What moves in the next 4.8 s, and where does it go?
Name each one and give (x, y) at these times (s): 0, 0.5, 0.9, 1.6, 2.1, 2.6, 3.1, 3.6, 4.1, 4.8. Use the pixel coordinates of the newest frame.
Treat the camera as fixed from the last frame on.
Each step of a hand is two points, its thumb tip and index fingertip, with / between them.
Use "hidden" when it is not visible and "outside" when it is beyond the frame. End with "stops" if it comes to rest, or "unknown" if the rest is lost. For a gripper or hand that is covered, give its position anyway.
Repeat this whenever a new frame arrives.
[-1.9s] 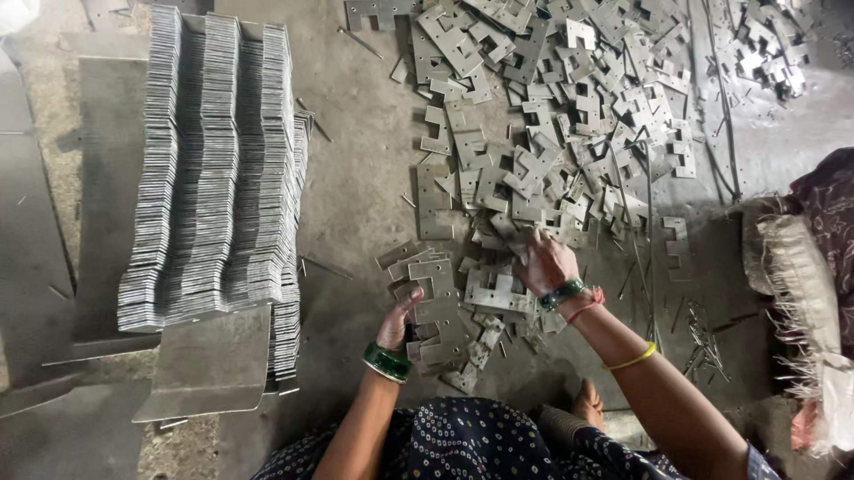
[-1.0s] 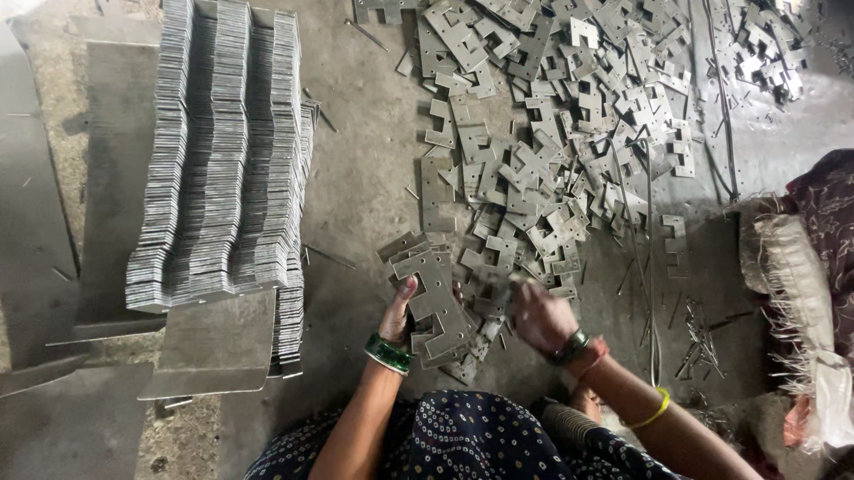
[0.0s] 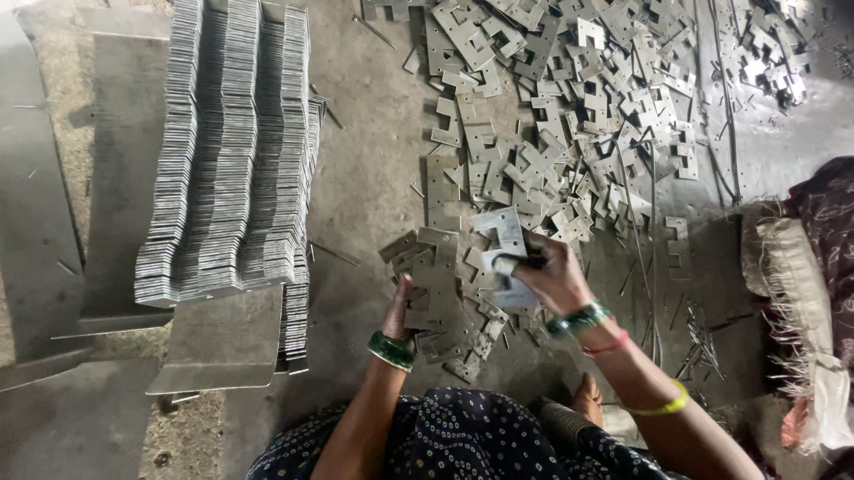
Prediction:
bundle of notched metal hinge plates: (430, 285) (387, 305) (380, 297) (382, 298) (409, 288) (453, 320) (428, 303) (450, 312) (446, 317) (443, 316)
notched metal hinge plate: (507, 259) (387, 305) hidden hidden hidden hidden hidden hidden hidden hidden
left hand: (401, 280)/(430, 277) (354, 297)/(392, 284) (337, 292)/(376, 281) (339, 285)/(387, 270) (390, 298)/(398, 283) (435, 340)/(425, 299) (368, 276)/(351, 260) (389, 277)/(395, 255) (390, 274)/(389, 260) (393, 286)/(389, 268)
right hand: (510, 269)/(508, 239) (432, 272)/(456, 234) (444, 263)/(449, 244) (484, 253)/(475, 240) (443, 324)/(424, 301) (452, 348)/(465, 291) (469, 328)/(479, 282) (473, 342)/(496, 277) (471, 342)/(488, 280) (479, 353)/(497, 291)

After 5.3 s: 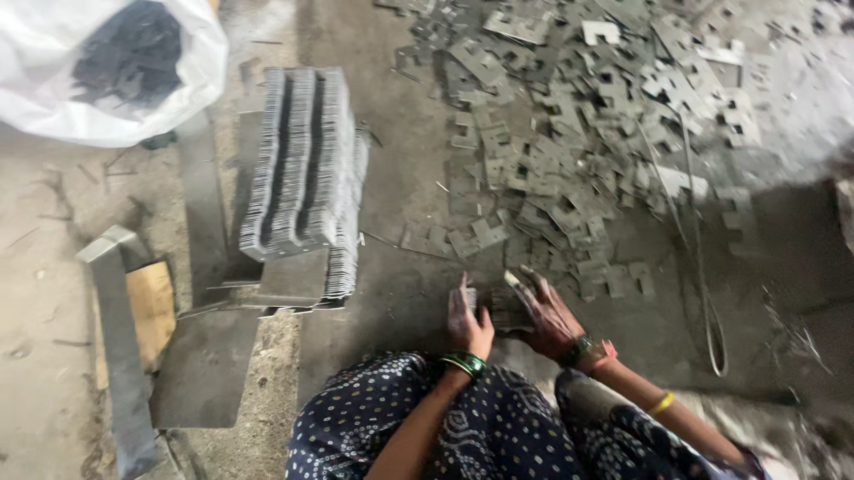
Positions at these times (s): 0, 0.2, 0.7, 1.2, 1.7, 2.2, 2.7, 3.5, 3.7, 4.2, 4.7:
bundle of notched metal hinge plates: (504, 307) (504, 324) (382, 334) (184, 331) (228, 310) (233, 316) (238, 294) (296, 249) stops
bent wire hook tool: (694, 251) hidden hidden hidden hidden hidden hidden (702, 199) (713, 206) (824, 108) (736, 180)
heap of loose metal hinge plates: (580, 127) (580, 127) (580, 127) (580, 127) (580, 127) (580, 127) (580, 127) (580, 127) (580, 127) (590, 97) (585, 106)
left hand: (486, 304)/(466, 273) (488, 319)/(483, 285) (385, 304)/(388, 272) (204, 277)/(179, 249) (209, 263)/(245, 246) (257, 255)/(260, 251) (252, 251)/(260, 242) (422, 270)/(420, 254) (461, 281)/(461, 272) (460, 273)/(459, 267) (473, 269)/(472, 266)
right hand: (510, 332)/(509, 274) (520, 344)/(519, 292) (423, 337)/(432, 266) (280, 335)/(254, 262) (282, 333)/(317, 265) (281, 343)/(279, 272) (300, 337)/(280, 268) (703, 295)/(731, 261) (706, 292)/(724, 283) (766, 161)/(775, 165) (673, 262)/(715, 240)

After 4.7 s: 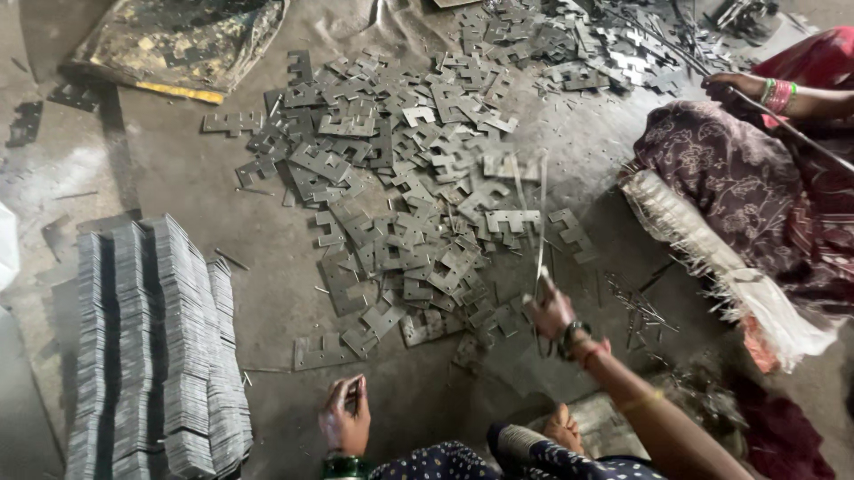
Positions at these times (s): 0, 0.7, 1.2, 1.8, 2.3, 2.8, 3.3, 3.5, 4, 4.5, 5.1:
bent wire hook tool: (536, 227) (599, 313) (513, 253) (495, 176) (480, 251) (465, 275) (512, 229) (515, 180) (434, 317) (490, 264) (596, 245)
heap of loose metal hinge plates: (407, 200) (420, 206) (405, 207) (400, 201) (390, 218) (393, 213) (394, 213) (401, 203) (368, 231) (385, 227) (401, 228)
left hand: (364, 381)/(363, 378) (372, 381)/(369, 378) (365, 381)/(364, 380) (351, 391)/(348, 389) (355, 391)/(352, 391) (355, 391)/(351, 392) (357, 393)/(354, 392) (357, 390)/(354, 389) (366, 391)/(363, 391) (367, 395)/(363, 394) (374, 396)/(371, 395)
right hand: (527, 299)/(547, 269) (568, 369)/(593, 346) (530, 338)/(542, 304) (495, 235)/(508, 221) (521, 331)/(534, 296) (503, 362)/(504, 338) (526, 275)/(545, 252) (516, 230)/(534, 212) (520, 399)/(517, 349) (507, 338)/(517, 322) (612, 312)/(623, 284)

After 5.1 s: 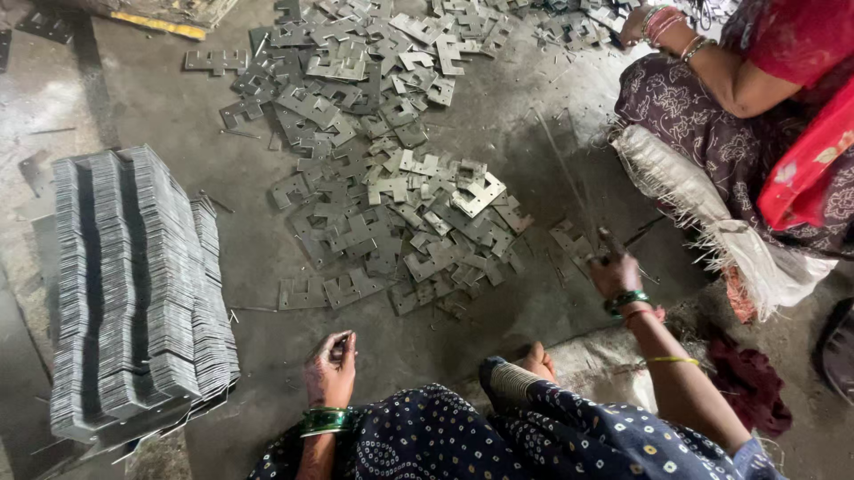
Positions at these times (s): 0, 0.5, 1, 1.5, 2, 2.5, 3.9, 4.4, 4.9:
left hand: (353, 337)/(351, 336) (351, 344)/(349, 344) (356, 344)/(356, 342) (357, 330)/(389, 320) (350, 346)/(365, 332) (336, 344)/(374, 329) (366, 351)/(370, 336) (331, 349)/(362, 339) (345, 351)/(370, 340)
right hand: (588, 256)/(601, 229) (578, 244)/(576, 235) (565, 257)/(567, 246) (441, 303)/(428, 286) (469, 222)/(453, 199) (472, 275)/(458, 260) (443, 314)/(427, 293) (433, 317)/(411, 304) (461, 257)/(448, 239)

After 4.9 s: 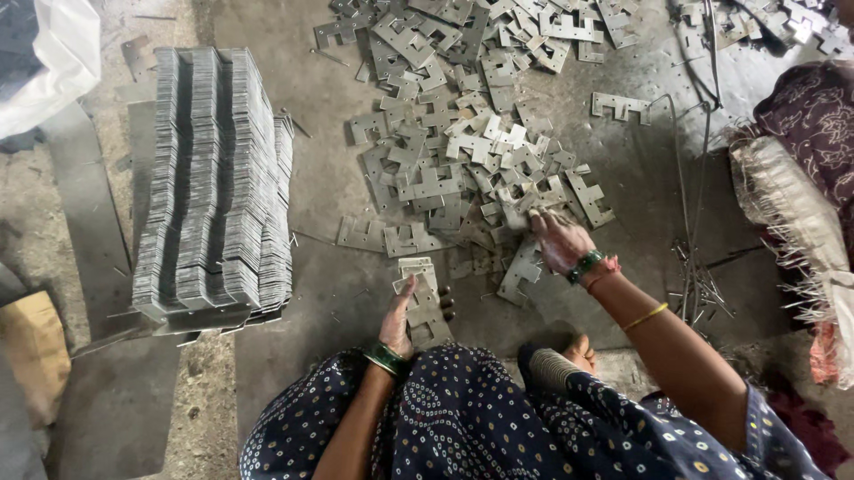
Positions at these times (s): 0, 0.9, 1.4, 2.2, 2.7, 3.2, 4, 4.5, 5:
small bundle of notched metal hinge plates: (423, 301) (423, 285) (417, 279) (428, 273) (431, 273) (432, 272) (438, 283) (429, 279) (425, 275)
notched metal hinge plate: hidden hidden hidden hidden hidden hidden (527, 235) (533, 260) (426, 277)
left hand: (406, 285)/(427, 282) (406, 267)/(411, 257) (407, 260)/(419, 256) (412, 261)/(426, 257) (404, 251)/(427, 259) (412, 255)/(421, 255) (404, 261)/(417, 263) (406, 259)/(421, 257) (403, 255)/(431, 258)
right hand: (544, 232)/(536, 209) (527, 269)/(510, 255) (550, 243)/(553, 218) (549, 213)/(531, 187) (527, 219)/(524, 194) (543, 237)/(540, 214) (522, 246)/(531, 223) (528, 252)/(529, 231) (524, 280)/(510, 264)

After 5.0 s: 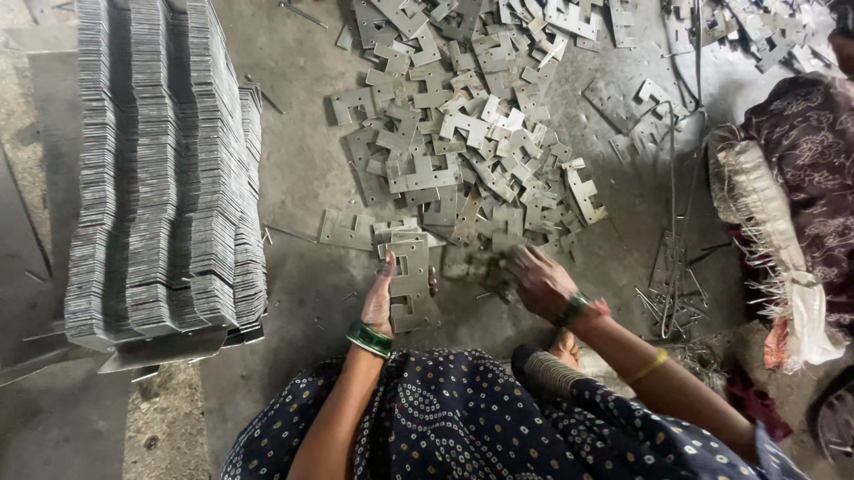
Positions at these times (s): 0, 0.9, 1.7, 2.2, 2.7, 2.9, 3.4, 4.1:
left hand: (387, 257)/(414, 257) (393, 255)/(416, 255) (383, 248)/(413, 249) (385, 253)/(423, 257) (393, 257)/(415, 254) (411, 263)/(426, 259) (409, 262)/(425, 258) (399, 263)/(410, 254)
right hand: (514, 280)/(499, 263) (506, 253)/(511, 218) (481, 284)/(486, 249) (493, 289)/(501, 257) (491, 247)/(499, 230) (512, 244)/(527, 215) (518, 275)/(514, 258) (560, 265)/(552, 228)

